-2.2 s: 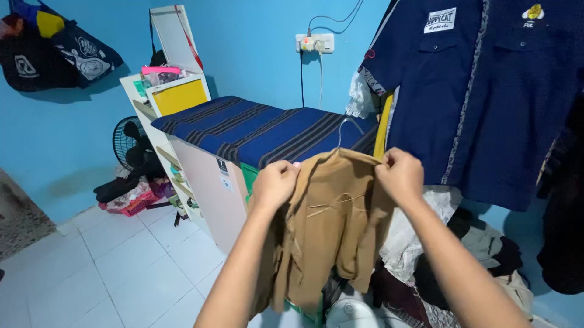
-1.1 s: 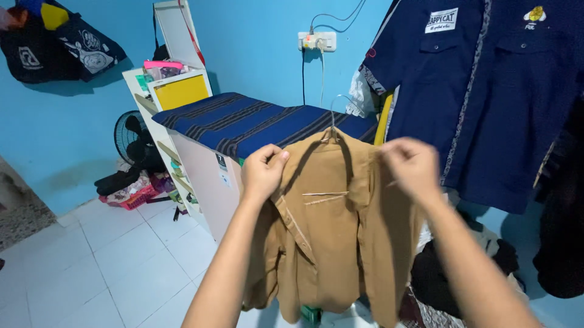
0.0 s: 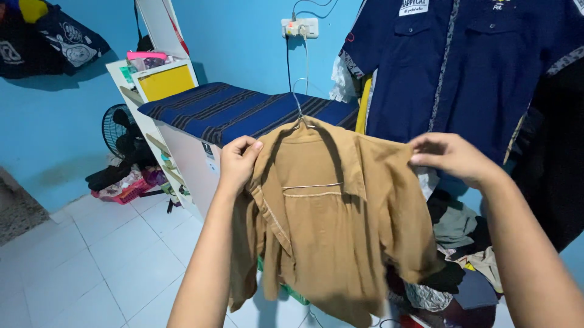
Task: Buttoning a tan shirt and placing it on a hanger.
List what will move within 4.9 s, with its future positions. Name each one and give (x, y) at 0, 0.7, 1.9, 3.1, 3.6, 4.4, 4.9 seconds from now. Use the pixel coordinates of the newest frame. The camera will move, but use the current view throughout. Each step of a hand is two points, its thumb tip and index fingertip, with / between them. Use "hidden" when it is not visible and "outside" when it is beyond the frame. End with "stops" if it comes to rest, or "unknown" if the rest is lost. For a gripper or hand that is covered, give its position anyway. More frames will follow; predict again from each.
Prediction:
tan button-up shirt: (327, 217) (325, 211) (329, 212) (308, 157) (284, 112) (282, 148) (278, 150)
thin wire hanger: (302, 132) (323, 126) (318, 126) (294, 67) (277, 35) (294, 110) (286, 104)
left hand: (260, 143)/(260, 148) (278, 133)/(271, 123) (266, 137)/(266, 135) (230, 82)/(227, 87) (230, 44)/(226, 47) (258, 106)/(255, 108) (260, 104)/(259, 106)
right hand: (412, 160)/(406, 152) (386, 140)/(386, 139) (427, 127)/(423, 124) (363, 73)/(363, 68) (322, 35)/(324, 32) (325, 106)/(326, 103) (310, 100)/(311, 101)

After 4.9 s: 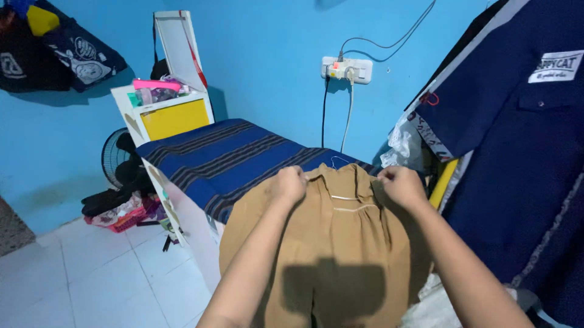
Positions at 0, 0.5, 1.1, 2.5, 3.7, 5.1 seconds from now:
tan button-up shirt: (327, 251) (325, 258) (331, 269) (340, 260) (331, 265) (328, 262)
left hand: (304, 176)/(302, 178) (373, 258)/(367, 249) (387, 256)/(387, 249) (365, 228)/(350, 219) outside (327, 271)/(324, 272)
right hand: (381, 178)/(381, 177) (379, 239)/(393, 238) (420, 227)/(413, 224) (401, 298)/(407, 294) (377, 326)/(369, 320) (344, 261)/(345, 256)

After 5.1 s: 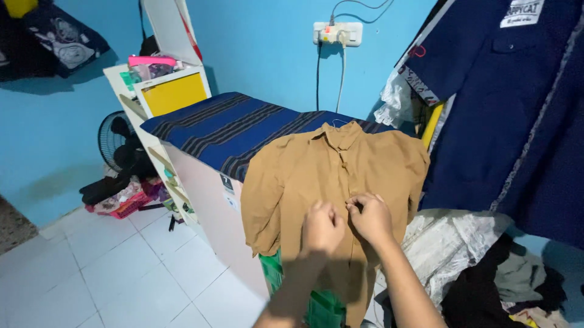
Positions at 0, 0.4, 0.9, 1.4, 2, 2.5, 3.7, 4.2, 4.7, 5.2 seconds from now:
left hand: (337, 214)/(333, 216) (338, 179)/(335, 180) (339, 171)/(332, 166) (333, 150)/(330, 147) (330, 151)/(327, 150) (329, 153)/(326, 154) (334, 153)/(329, 154) (334, 150)/(334, 151) (336, 152)/(336, 158) (333, 151)/(334, 160)
right hand: (351, 206)/(351, 202) (356, 193)/(355, 193) (353, 176)/(352, 172) (345, 153)/(348, 153) (342, 143)/(345, 141) (339, 157)/(344, 158) (343, 153)/(344, 151) (341, 151)/(343, 151) (334, 149)/(344, 153) (338, 150)/(342, 156)

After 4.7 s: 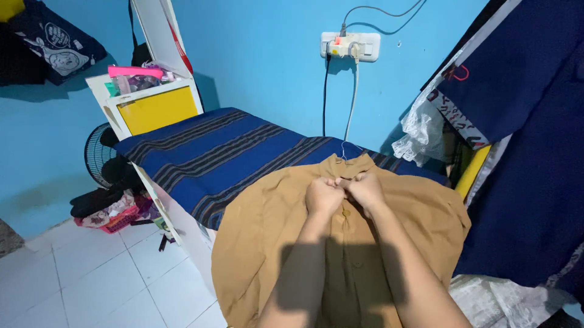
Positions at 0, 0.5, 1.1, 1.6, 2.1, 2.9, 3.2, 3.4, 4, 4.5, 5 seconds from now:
left hand: (340, 186)/(341, 192) (337, 183)/(338, 193) (336, 182)/(339, 190) (340, 178)/(337, 180) (338, 204)/(339, 205) (335, 203)/(333, 203) (332, 201)/(332, 199) (336, 197)/(335, 200) (345, 194)/(342, 200) (347, 204)/(343, 205) (348, 201)/(341, 200)
right hand: (339, 179)/(351, 186) (344, 180)/(349, 189) (345, 179)/(356, 186) (351, 180)/(357, 185) (353, 205)/(349, 206) (352, 204)/(350, 202) (357, 200)/(355, 199) (355, 201)/(354, 199) stops

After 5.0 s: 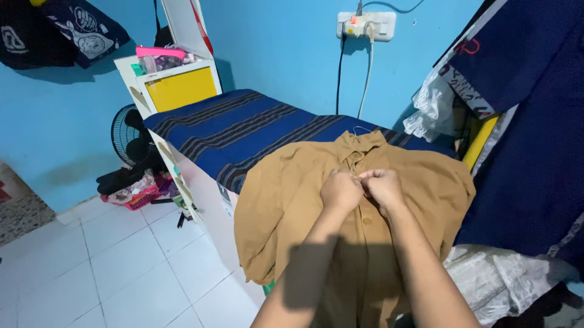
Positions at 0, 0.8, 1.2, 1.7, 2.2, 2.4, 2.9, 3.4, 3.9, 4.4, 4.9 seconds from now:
tan button-up shirt: (352, 224) (353, 222) (352, 220) (353, 216) (352, 217) (353, 216) (355, 217) (352, 219) (349, 223) (343, 224) (340, 229)
left hand: (356, 177)/(349, 177) (363, 179)/(362, 182) (364, 179)/(364, 185) (370, 184)/(366, 185) (369, 183)/(364, 185) (366, 178)/(364, 183) (368, 182)/(371, 182) (368, 210)/(373, 212) (366, 212)/(361, 207) (350, 213)/(350, 213) (357, 216)/(351, 216)
right hand: (361, 180)/(359, 179) (374, 183)/(371, 181) (382, 188)/(377, 185) (376, 179)/(372, 187) (382, 184)/(380, 186) (382, 183)/(380, 185) (383, 182)/(384, 180) (391, 220)/(390, 216) (391, 222)/(390, 222) (380, 217)/(378, 216) (376, 220)/(376, 218)

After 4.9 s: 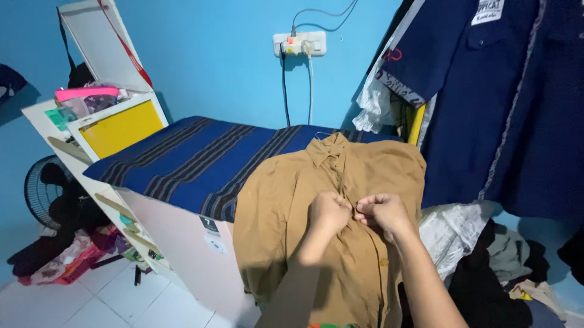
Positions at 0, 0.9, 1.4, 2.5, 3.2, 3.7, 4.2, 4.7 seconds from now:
tan button-up shirt: (332, 223) (335, 225) (335, 224) (334, 220) (334, 218) (338, 216) stops
left hand: (346, 206)/(339, 208) (361, 205)/(362, 206) (359, 204)/(360, 203) (357, 205)/(358, 203) (354, 246)/(352, 247) (346, 248)/(346, 245) (373, 262)/(361, 246) (367, 253)/(361, 255)
right hand: (361, 206)/(360, 205) (367, 201)/(364, 198) (369, 202)/(365, 202) (378, 205)/(371, 205) (366, 246)/(364, 244) (364, 245)/(364, 249) (365, 249)/(360, 251) (380, 251)/(383, 240)

